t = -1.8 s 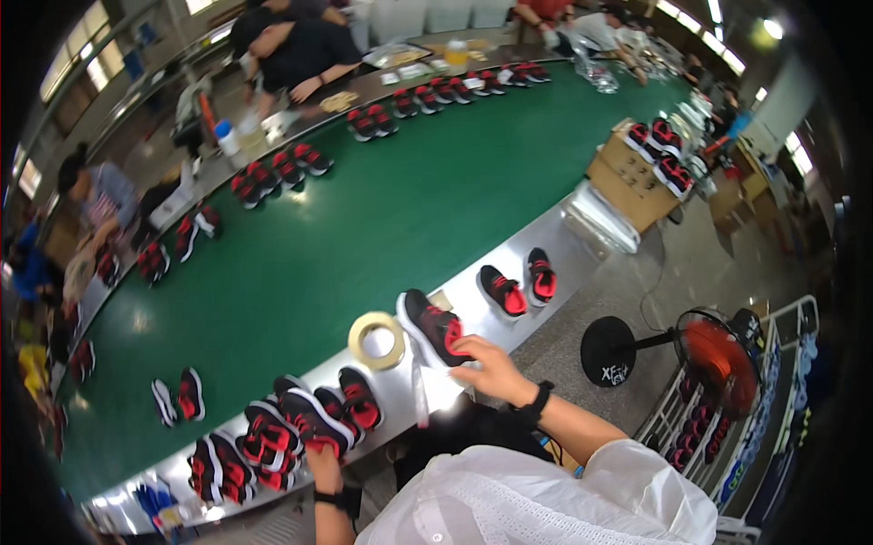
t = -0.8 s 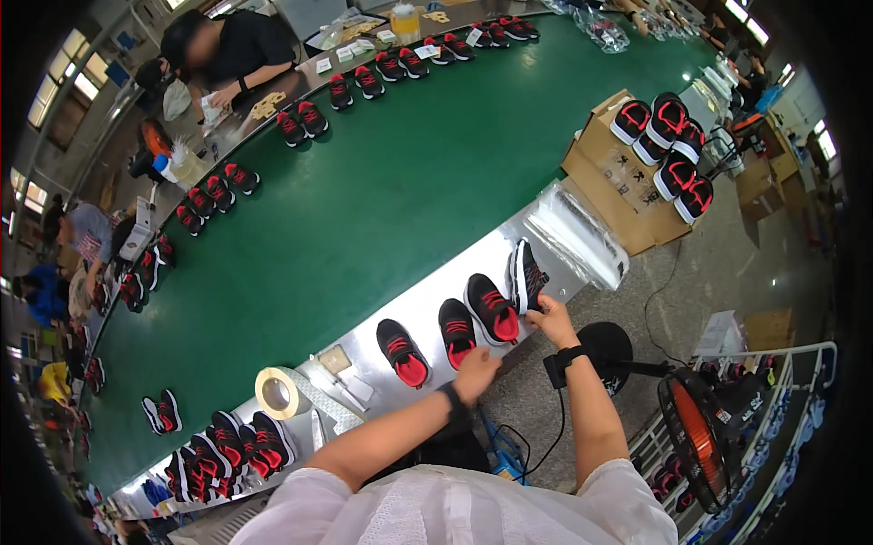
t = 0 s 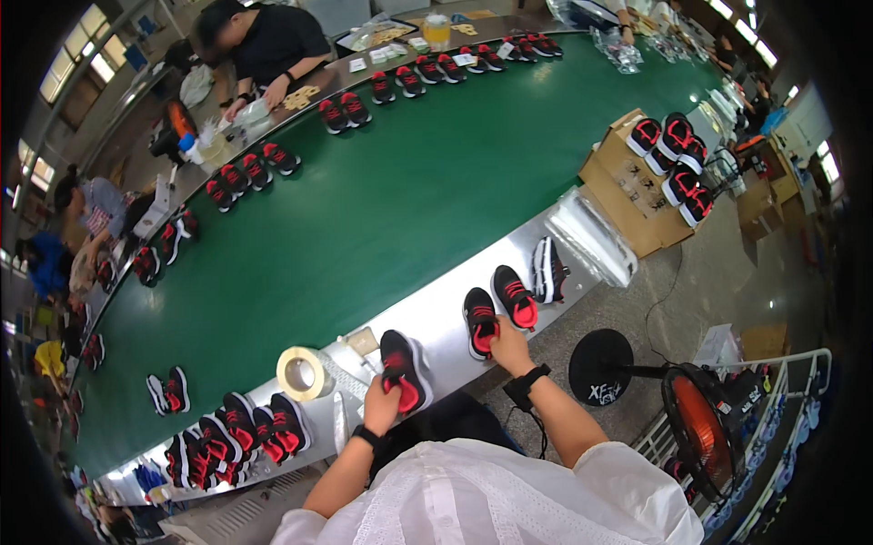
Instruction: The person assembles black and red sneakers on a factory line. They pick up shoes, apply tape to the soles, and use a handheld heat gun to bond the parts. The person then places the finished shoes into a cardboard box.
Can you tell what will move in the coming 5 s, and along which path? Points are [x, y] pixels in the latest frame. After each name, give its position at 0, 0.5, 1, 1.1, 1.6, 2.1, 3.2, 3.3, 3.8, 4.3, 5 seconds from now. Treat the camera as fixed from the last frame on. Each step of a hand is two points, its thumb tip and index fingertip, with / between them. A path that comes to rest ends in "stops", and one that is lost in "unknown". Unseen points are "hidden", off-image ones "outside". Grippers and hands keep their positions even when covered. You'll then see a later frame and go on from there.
black and red sneaker: [402, 371] [318, 439] [264, 425] [261, 429] stops
black and red sneaker: [480, 323] [361, 384] [307, 423] [299, 429] [276, 467] [277, 477] [291, 472] [295, 480] [302, 485] outside outside
white pointed tube-like tool: [340, 421] [340, 421] [340, 421] [340, 421] [340, 421] [340, 421] [340, 421] [340, 421] [344, 425] [359, 466] outside
left hand: [395, 385]/[389, 380] [325, 453]/[309, 450] [268, 438]/[254, 436] [257, 439]/[241, 434] [260, 489]/[243, 457] [250, 493]/[244, 470] [257, 479]/[266, 461] [262, 488]/[271, 471] [274, 501]/[281, 486] outside outside
right hand: [495, 338]/[498, 317] [364, 418]/[344, 387] [316, 458]/[291, 430] [305, 462]/[284, 436] [255, 487]/[245, 478] [314, 412]/[316, 412] [369, 332]/[362, 318] [357, 326]/[361, 325] [351, 427]/[348, 409] [339, 452]/[335, 452] outside

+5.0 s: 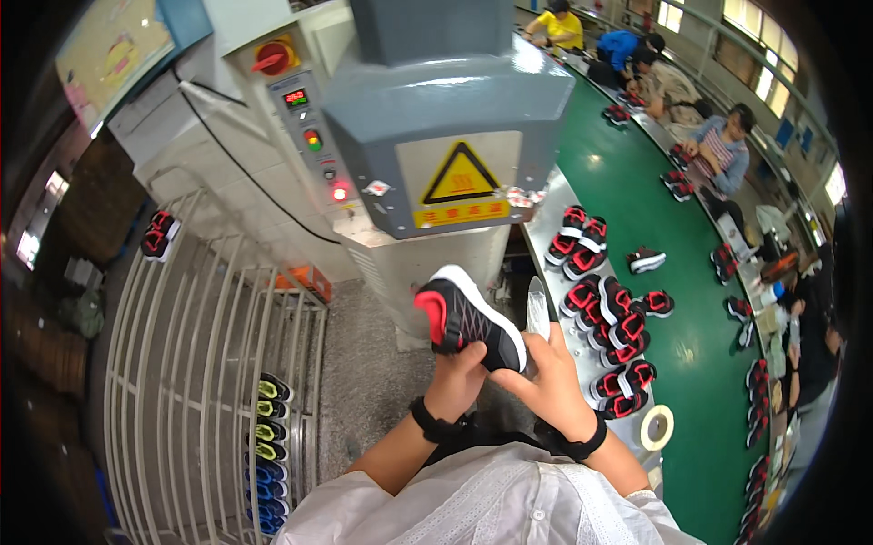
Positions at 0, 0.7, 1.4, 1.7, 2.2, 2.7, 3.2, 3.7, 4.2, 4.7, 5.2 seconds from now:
black and red sneaker: [468, 320] [451, 252] [443, 256] [435, 251] [427, 246] [440, 255] [441, 258] [437, 257] [433, 254] [528, 340] [536, 340]
white pointed tube-like tool: [537, 313] [566, 390] [562, 395] [558, 393] [558, 394] [562, 403] [562, 407] [557, 403] [556, 403] [575, 408] [577, 406]
left hand: [476, 345]/[485, 318] [425, 231]/[436, 214] [411, 232]/[432, 218] [397, 228]/[437, 215] [399, 220]/[437, 210] [401, 230]/[445, 218] [407, 227]/[441, 216] [401, 230]/[430, 221] [402, 225]/[431, 217] [533, 382]/[535, 338] [539, 393]/[540, 351]
right hand: [502, 376]/[519, 342] [558, 392]/[558, 382] [555, 398]/[557, 386] [556, 399]/[557, 389] [554, 406]/[558, 391] [558, 412]/[560, 400] [557, 412]/[559, 400] [551, 412]/[554, 399] [551, 411]/[553, 399] [574, 419]/[575, 409] [578, 420]/[580, 413]

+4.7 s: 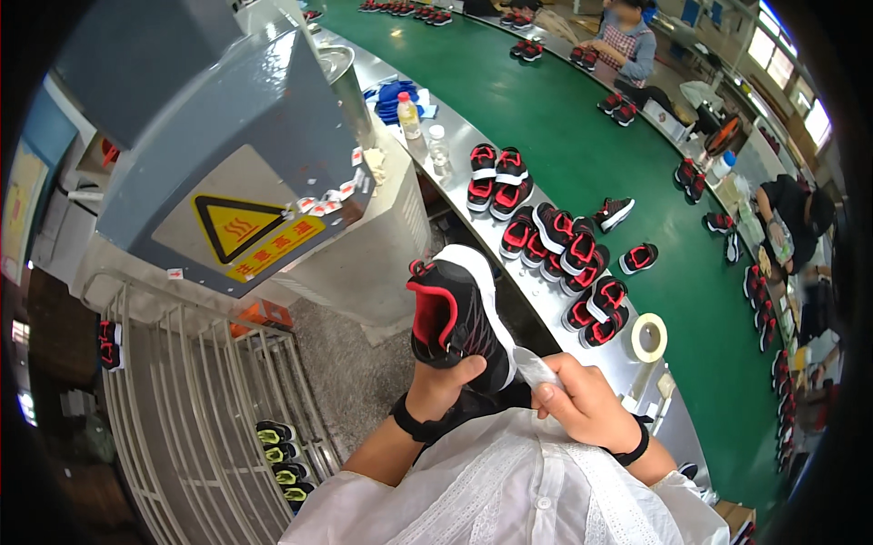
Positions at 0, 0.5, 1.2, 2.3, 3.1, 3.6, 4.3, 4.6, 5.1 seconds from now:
black and red sneaker: [458, 316] [468, 313] [473, 315] [518, 346] [496, 388] [488, 411] stops
white pointed tube-like tool: [537, 372] [539, 368] [531, 361] [567, 367] [549, 405] [540, 424] [554, 417] [548, 421] [543, 424]
left hand: [478, 361]/[468, 310] [490, 370]/[479, 321] [498, 362]/[493, 325] [468, 359]/[474, 326] [480, 419]/[484, 394] [485, 426]/[485, 436] [502, 431]/[504, 446] [505, 434]/[501, 454] [504, 443]/[496, 464]
right hand: [537, 387]/[538, 374] [543, 386]/[545, 376] [534, 386]/[549, 376] [551, 391]/[558, 348] [536, 429]/[544, 385] [527, 445]/[531, 402] [550, 432]/[560, 411] [549, 428]/[569, 421] [545, 436]/[568, 427]

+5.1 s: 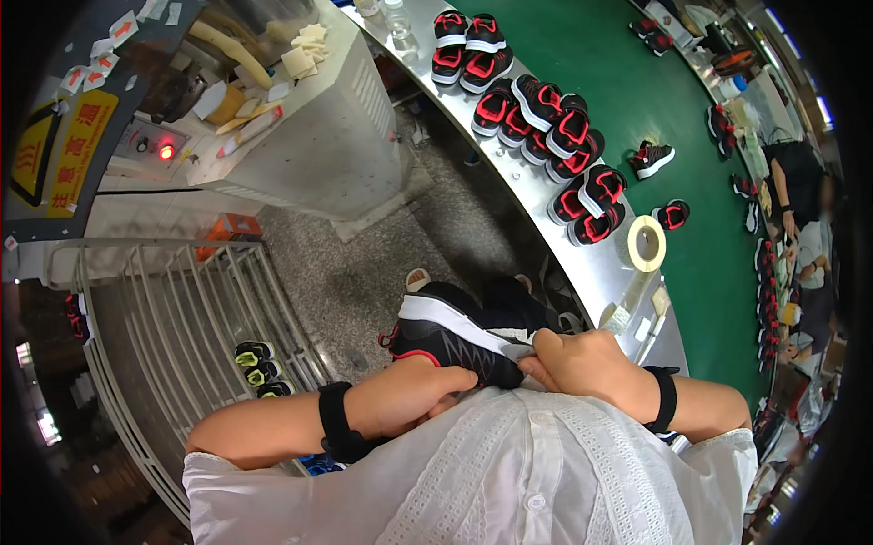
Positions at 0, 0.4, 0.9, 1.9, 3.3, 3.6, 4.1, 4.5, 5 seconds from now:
black and red sneaker: [600, 191] [600, 191] [600, 191] [600, 191] [590, 195] [595, 187] [357, 277] [141, 474] [103, 393]
black and red sneaker: [456, 337] [454, 349] [453, 319] [532, 289] [610, 219] [604, 203] [326, 232] [121, 436] [97, 360]
white pointed tube-like tool: [522, 352] [516, 365] [557, 317] [598, 310] [621, 286] [587, 274] [515, 250] [445, 229] [502, 255]
left hand: [473, 378]/[463, 405] [475, 391]/[466, 414] [464, 348]/[465, 364] [535, 311]/[526, 345] [573, 265]/[591, 240] [598, 243]/[591, 213] [337, 265]/[331, 231] [139, 428]/[136, 436] [105, 358]/[98, 366]
right hand: [524, 367]/[553, 357] [514, 383]/[543, 368] [542, 338]/[547, 324] [559, 336]/[573, 301] [615, 238]/[620, 234] [630, 245]/[627, 231] [555, 216]/[554, 212] [440, 244]/[443, 210] [444, 234]/[452, 219]

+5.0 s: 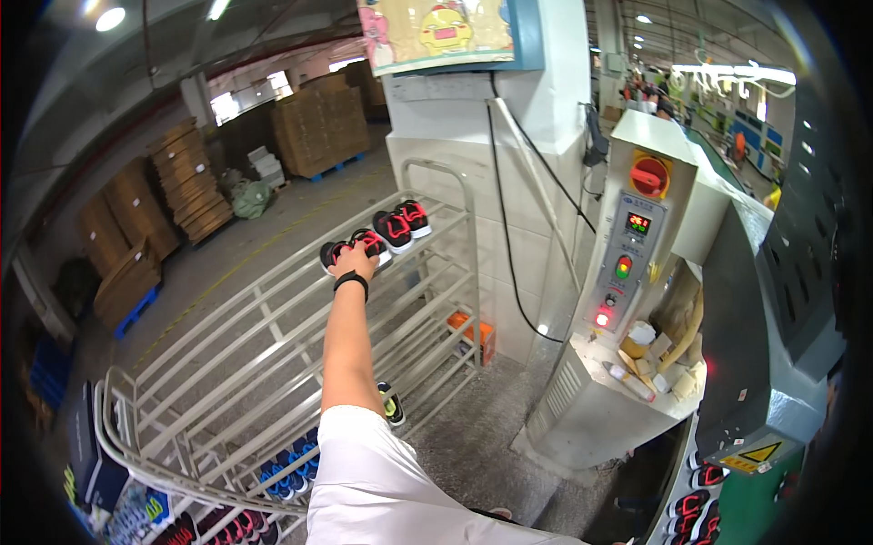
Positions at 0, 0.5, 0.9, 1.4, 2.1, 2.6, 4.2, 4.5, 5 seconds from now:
left hand: [377, 260]/[362, 246] [480, 379]/[478, 368] outside unknown
right hand: [606, 541]/[613, 537] outside unknown

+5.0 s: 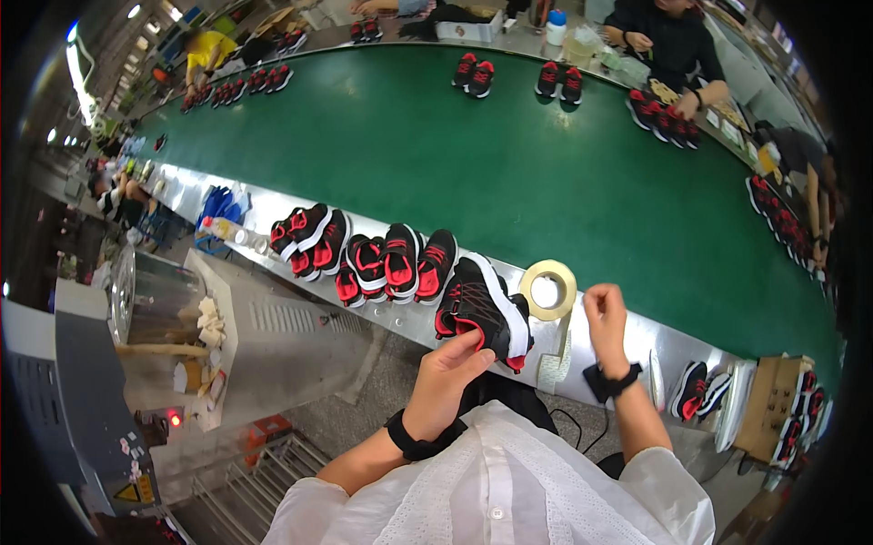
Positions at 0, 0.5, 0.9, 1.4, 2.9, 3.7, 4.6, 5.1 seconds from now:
black and red sneaker: [487, 308] [497, 406] [480, 423] [466, 416] [449, 450] [461, 451] stops
small white strip: [602, 356] [602, 356] [602, 356] [599, 352] [466, 441] [487, 460] [506, 457] [472, 449]
left hand: [486, 355]/[488, 332] [480, 424]/[513, 366] [470, 451]/[497, 404] [454, 451]/[484, 383] [444, 479]/[459, 426] [456, 481]/[458, 438] [456, 475]/[453, 432] [458, 475]/[462, 427]
right hand: [579, 310]/[588, 296] [503, 441]/[521, 369] [597, 363]/[607, 353] [601, 359]/[606, 356] [454, 454]/[454, 437] [486, 466]/[497, 458] [517, 465]/[527, 461] [474, 454]/[482, 445]

